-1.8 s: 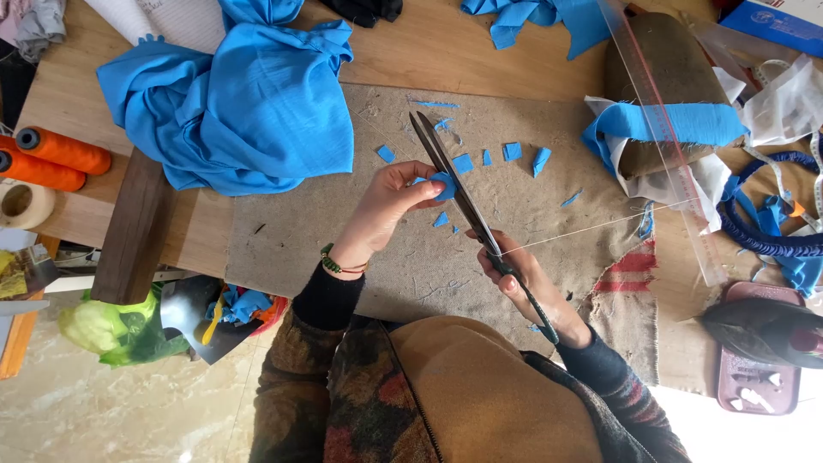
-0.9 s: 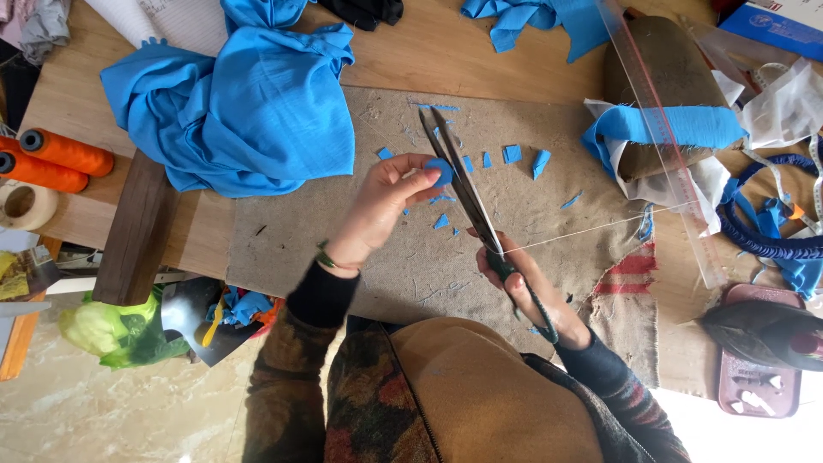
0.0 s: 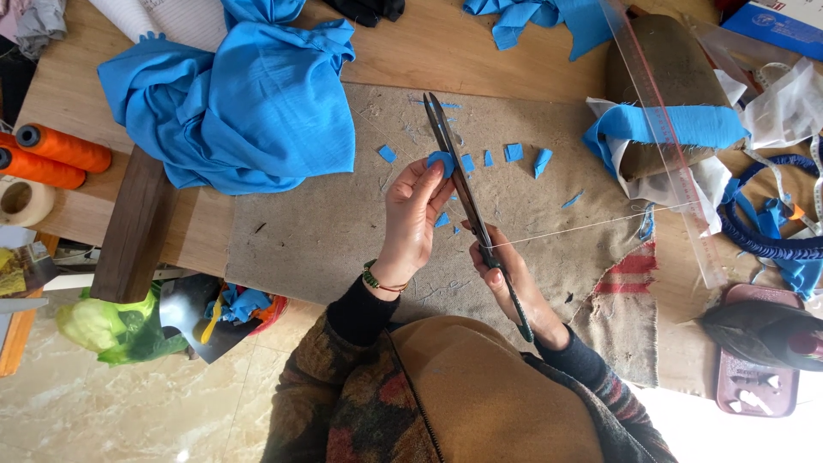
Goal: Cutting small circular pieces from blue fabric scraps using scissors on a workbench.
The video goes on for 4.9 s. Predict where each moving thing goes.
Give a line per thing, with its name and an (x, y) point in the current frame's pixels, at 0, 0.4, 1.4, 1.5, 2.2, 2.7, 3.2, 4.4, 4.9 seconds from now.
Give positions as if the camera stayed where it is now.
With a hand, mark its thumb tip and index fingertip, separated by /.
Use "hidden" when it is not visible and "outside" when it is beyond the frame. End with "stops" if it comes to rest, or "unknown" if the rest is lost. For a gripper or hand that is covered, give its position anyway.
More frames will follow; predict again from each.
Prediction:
large black tailor scissors: (480, 231) (481, 235) (528, 230) (538, 229) stops
small blue fabric circle: (440, 165) (441, 166) (373, 197) stops
small blue fabric piece: (467, 163) (467, 163) (467, 163) (467, 163) (467, 163) (469, 163) (445, 158) (479, 172) (477, 167)
left hand: (442, 165)/(441, 163) (443, 166)/(443, 165) (373, 200)/(365, 197) (370, 199)/(362, 195) (464, 161)/(460, 163) (461, 163)/(454, 158) (440, 159)/(434, 149) (467, 167)/(484, 173) (472, 175)/(484, 178)
right hand: (491, 276)/(466, 224) (494, 275)/(466, 226) (506, 266)/(540, 235) (516, 266)/(551, 236) (543, 278)/(558, 276) (527, 146)/(530, 143) (509, 151)/(513, 144) (476, 168)/(479, 165) (488, 160)/(485, 145)

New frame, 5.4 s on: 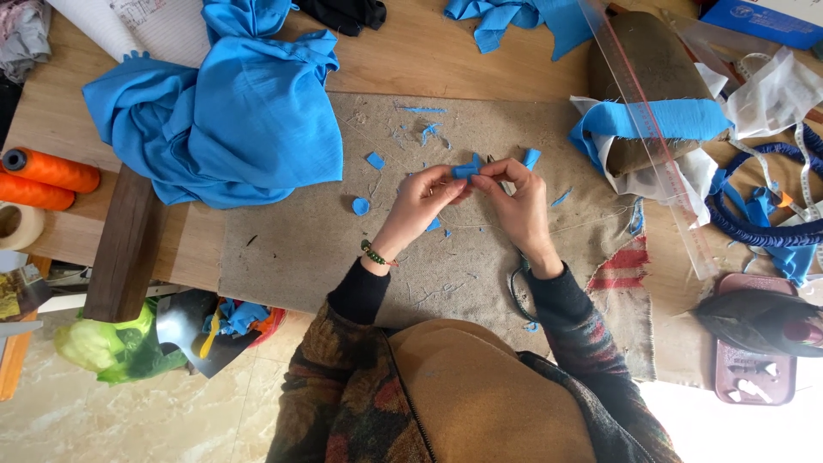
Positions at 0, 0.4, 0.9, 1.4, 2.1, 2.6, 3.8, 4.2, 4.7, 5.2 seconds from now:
large black tailor scissors: (522, 264) (522, 264) (522, 264) (522, 264) (522, 264) (522, 264) (501, 234) (486, 230) stops
small blue fabric piece: (464, 171) (465, 176) (467, 173) (467, 173) (463, 177) (464, 176) (440, 170) (446, 180) stops
left hand: (465, 185)/(471, 177) (460, 178)/(466, 167) (457, 178)/(463, 170) (458, 177)/(465, 171) (454, 178)/(465, 173) (464, 182)/(468, 176) (439, 175)/(441, 172) (446, 184)/(448, 180) stops
right hand: (472, 177)/(478, 175) (468, 178)/(477, 174) (469, 178)/(475, 172) (478, 173)/(476, 168) (475, 177)/(473, 174) (476, 177)/(474, 168) (521, 277)/(499, 228) (513, 276)/(483, 224) stops

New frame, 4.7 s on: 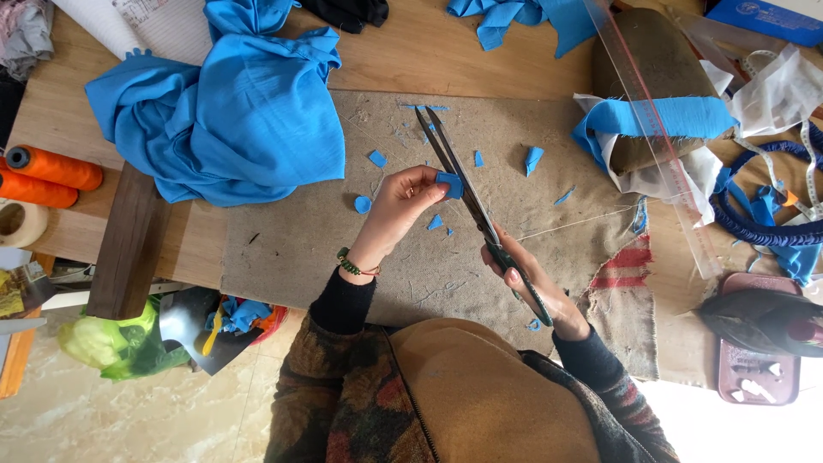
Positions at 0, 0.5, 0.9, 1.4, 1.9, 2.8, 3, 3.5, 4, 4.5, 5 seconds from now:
left hand: (447, 190)/(451, 184) (445, 186)/(447, 182) (446, 185)/(447, 178) (441, 179)/(436, 161) (443, 192)/(426, 158) (443, 183)/(425, 153) (444, 181)/(424, 151) (448, 186)/(429, 157) (448, 197)/(428, 154) (451, 193)/(432, 149) (453, 191)/(435, 147)
right hand: (509, 276)/(483, 223) (509, 279)/(484, 226) (507, 281)/(483, 228) (508, 284)/(485, 233) (519, 280)/(486, 231) (515, 286)/(479, 252) (514, 288)/(485, 269) (513, 287)/(483, 246) (520, 290)/(490, 233) (518, 287)/(496, 233) (522, 290)/(497, 234)

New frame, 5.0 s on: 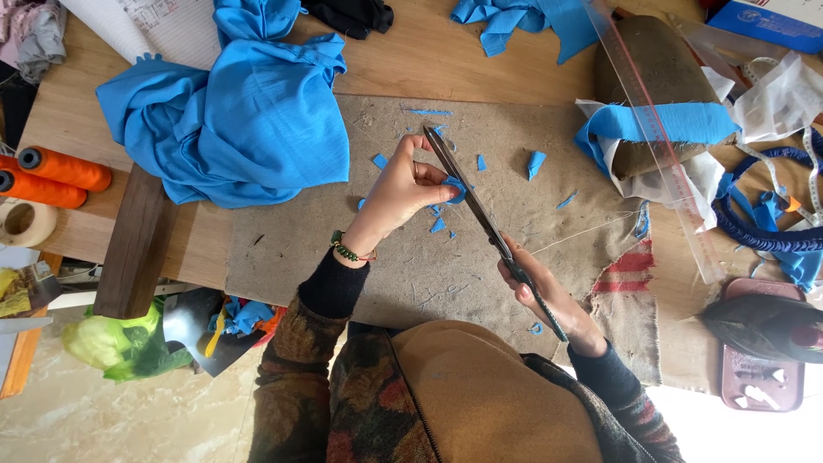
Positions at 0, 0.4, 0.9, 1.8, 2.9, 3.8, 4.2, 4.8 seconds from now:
large black tailor scissors: (496, 239) (498, 240) (499, 238) (502, 239) (503, 238) (503, 240) (502, 241) (537, 200)
small blue fabric piece: (454, 190) (457, 187) (461, 184) (463, 186) (465, 188) (460, 190) (458, 195) (468, 179)
left hand: (454, 194)/(435, 151) (454, 190)/(437, 152) (457, 189)/(440, 150) (459, 193)/(441, 150) (457, 193)/(446, 147) (456, 191)/(446, 141) (456, 196)/(450, 140) (466, 183)/(454, 141)
right hand: (521, 292)/(497, 237) (520, 292)/(496, 239) (518, 291)/(496, 240) (538, 293)/(505, 238) (531, 295)/(496, 239) (542, 299)/(501, 242) (531, 303)/(498, 242) (514, 242)/(510, 211)

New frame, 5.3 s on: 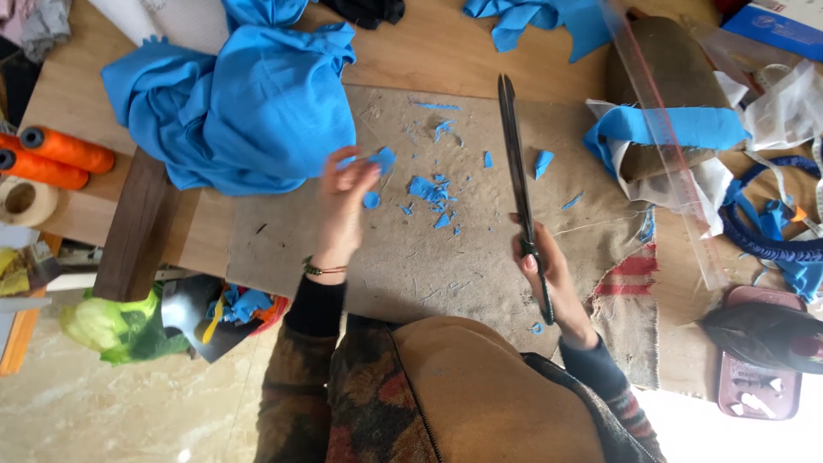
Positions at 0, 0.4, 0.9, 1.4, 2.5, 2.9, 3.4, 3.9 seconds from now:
small blue fabric piece: (381, 162) (347, 203) stops
long blue fabric strip: (664, 126) (664, 126) (664, 126) (664, 126) (664, 126) (680, 124) (564, 156) (524, 169)
left hand: (379, 165)/(360, 149) (346, 206)/(339, 201) (402, 191)/(405, 185) (437, 168)/(429, 169) (415, 160)/(414, 144) (439, 173)/(437, 164) (479, 164)/(470, 164) (430, 174)/(425, 154)
right hand: (524, 257)/(512, 219) (508, 256)/(538, 229) (509, 258)/(539, 225) (545, 212)/(554, 223) (528, 247)/(542, 222) (577, 160)/(609, 134) (511, 179)/(506, 178) (523, 276)/(535, 241)

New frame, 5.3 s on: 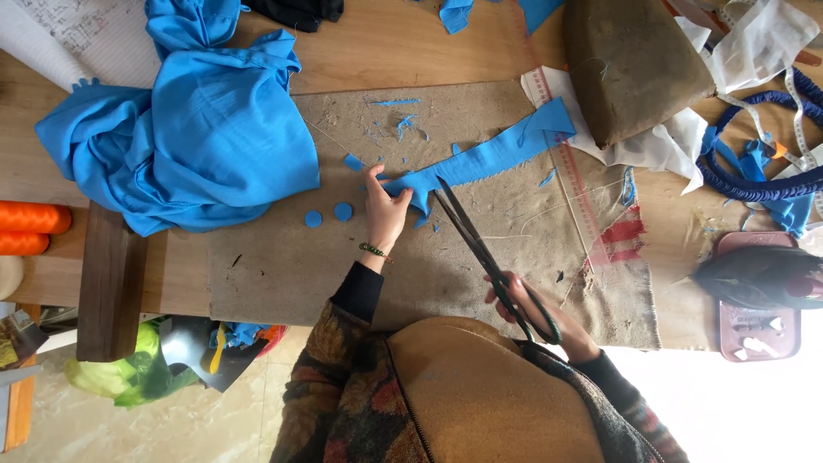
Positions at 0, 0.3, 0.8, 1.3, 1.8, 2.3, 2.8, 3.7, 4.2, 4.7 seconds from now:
large black tailor scissors: (486, 260) (469, 252) (520, 237) (524, 249) (505, 258) (500, 248) (496, 250) (520, 244) (497, 251) (483, 240)
long blue fabric strip: (486, 157) (486, 156) (524, 140) stops
angular blue fabric offcut: hidden hidden (413, 174) (442, 157) (444, 169) (446, 180) (445, 183) (451, 180) (433, 159) (433, 159)
left hand: (406, 191)/(381, 167) (405, 196)/(379, 171) (417, 165)/(403, 145) (436, 159)/(420, 152) (427, 188)/(422, 178) (450, 203)/(437, 197) (448, 208)/(437, 201) (437, 180)/(428, 168) (399, 155)/(391, 147) (420, 133)/(407, 126)
right hand: (515, 271)/(480, 292) (481, 262)/(464, 276) (531, 242)/(503, 245) (545, 270)/(516, 269) (532, 264)/(496, 299) (522, 266)/(493, 277) (512, 270)/(492, 271) (542, 269)/(510, 267) (519, 267)/(491, 281) (503, 250)/(476, 272)

